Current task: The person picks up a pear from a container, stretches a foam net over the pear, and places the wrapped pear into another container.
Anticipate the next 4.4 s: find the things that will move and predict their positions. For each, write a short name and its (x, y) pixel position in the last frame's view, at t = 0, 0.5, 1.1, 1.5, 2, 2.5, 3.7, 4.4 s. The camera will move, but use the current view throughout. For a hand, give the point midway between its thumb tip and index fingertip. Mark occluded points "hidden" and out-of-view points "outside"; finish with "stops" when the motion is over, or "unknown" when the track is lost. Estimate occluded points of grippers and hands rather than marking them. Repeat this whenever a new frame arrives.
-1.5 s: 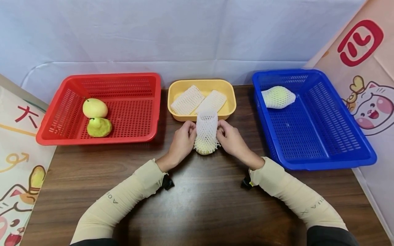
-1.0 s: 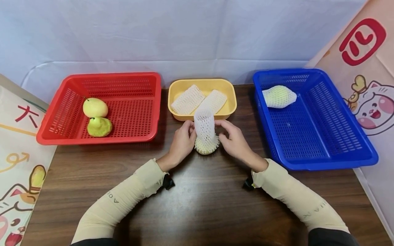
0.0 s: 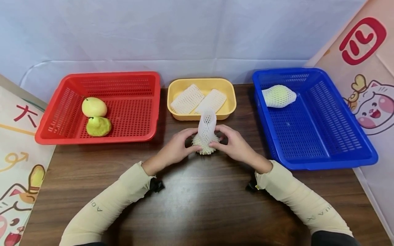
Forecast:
yellow pear: (206, 143) (206, 144) (205, 144) (205, 144) (204, 143) (204, 142) (206, 131) (210, 128)
white foam net sleeve: (206, 133) (207, 137) (206, 140) (205, 140) (204, 142) (204, 142) (206, 130) (210, 128)
right hand: (213, 137) (213, 141) (214, 144) (215, 141) (214, 143) (213, 143) (216, 133) (223, 125)

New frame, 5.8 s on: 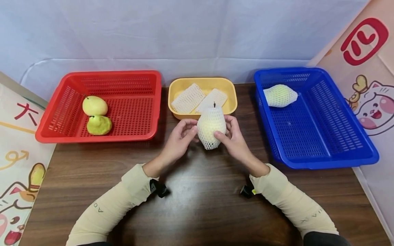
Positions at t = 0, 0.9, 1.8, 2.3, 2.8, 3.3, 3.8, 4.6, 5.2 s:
yellow pear: (211, 126) (210, 125) (210, 125) (208, 126) (209, 127) (212, 130) (215, 132) (273, 100) (303, 83)
white foam net sleeve: (211, 126) (210, 125) (210, 124) (208, 124) (209, 125) (212, 130) (215, 130) (274, 98) (301, 82)
left hand: (202, 126) (201, 125) (202, 125) (201, 128) (202, 128) (204, 135) (202, 130) (229, 129) (267, 131)
right hand: (222, 125) (225, 122) (223, 119) (221, 120) (216, 125) (218, 130) (222, 130) (278, 100) (306, 85)

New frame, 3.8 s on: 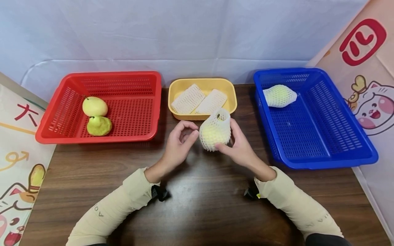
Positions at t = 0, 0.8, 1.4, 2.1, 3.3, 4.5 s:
yellow pear: (215, 133) (273, 101) (302, 83) (295, 99) (285, 119) (282, 114)
white foam net sleeve: (215, 131) (274, 98) (301, 82) (292, 99) (284, 120) (281, 115)
left hand: (202, 131) (228, 129) (267, 131) (280, 141) stops
right hand: (222, 130) (277, 100) (305, 85) (299, 99) (290, 119) (288, 114)

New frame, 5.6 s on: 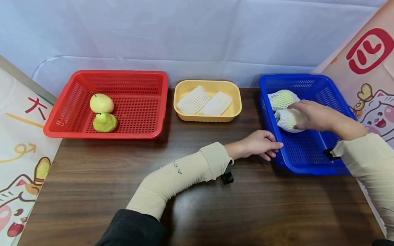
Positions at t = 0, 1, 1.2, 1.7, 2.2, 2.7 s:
left hand: (284, 146) (271, 146) (266, 148) (246, 146) (223, 140) unknown
right hand: (294, 119) (294, 110) (295, 109) (289, 108) (282, 101) unknown

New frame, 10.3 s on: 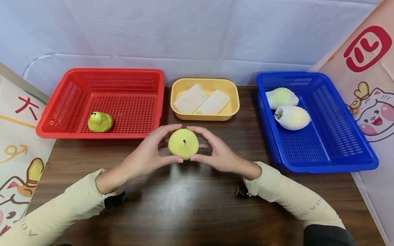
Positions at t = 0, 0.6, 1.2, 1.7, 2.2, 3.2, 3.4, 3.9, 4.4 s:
yellow pear: (183, 144) (198, 148) (204, 152) (205, 149) (206, 144) stops
left hand: (187, 143) (200, 147) (206, 151) (208, 147) (208, 142) (208, 141) (209, 140) (201, 129) (195, 119)
right hand: (193, 143) (206, 147) (211, 151) (213, 148) (215, 142) (215, 142) (215, 142) (223, 136) (235, 119)

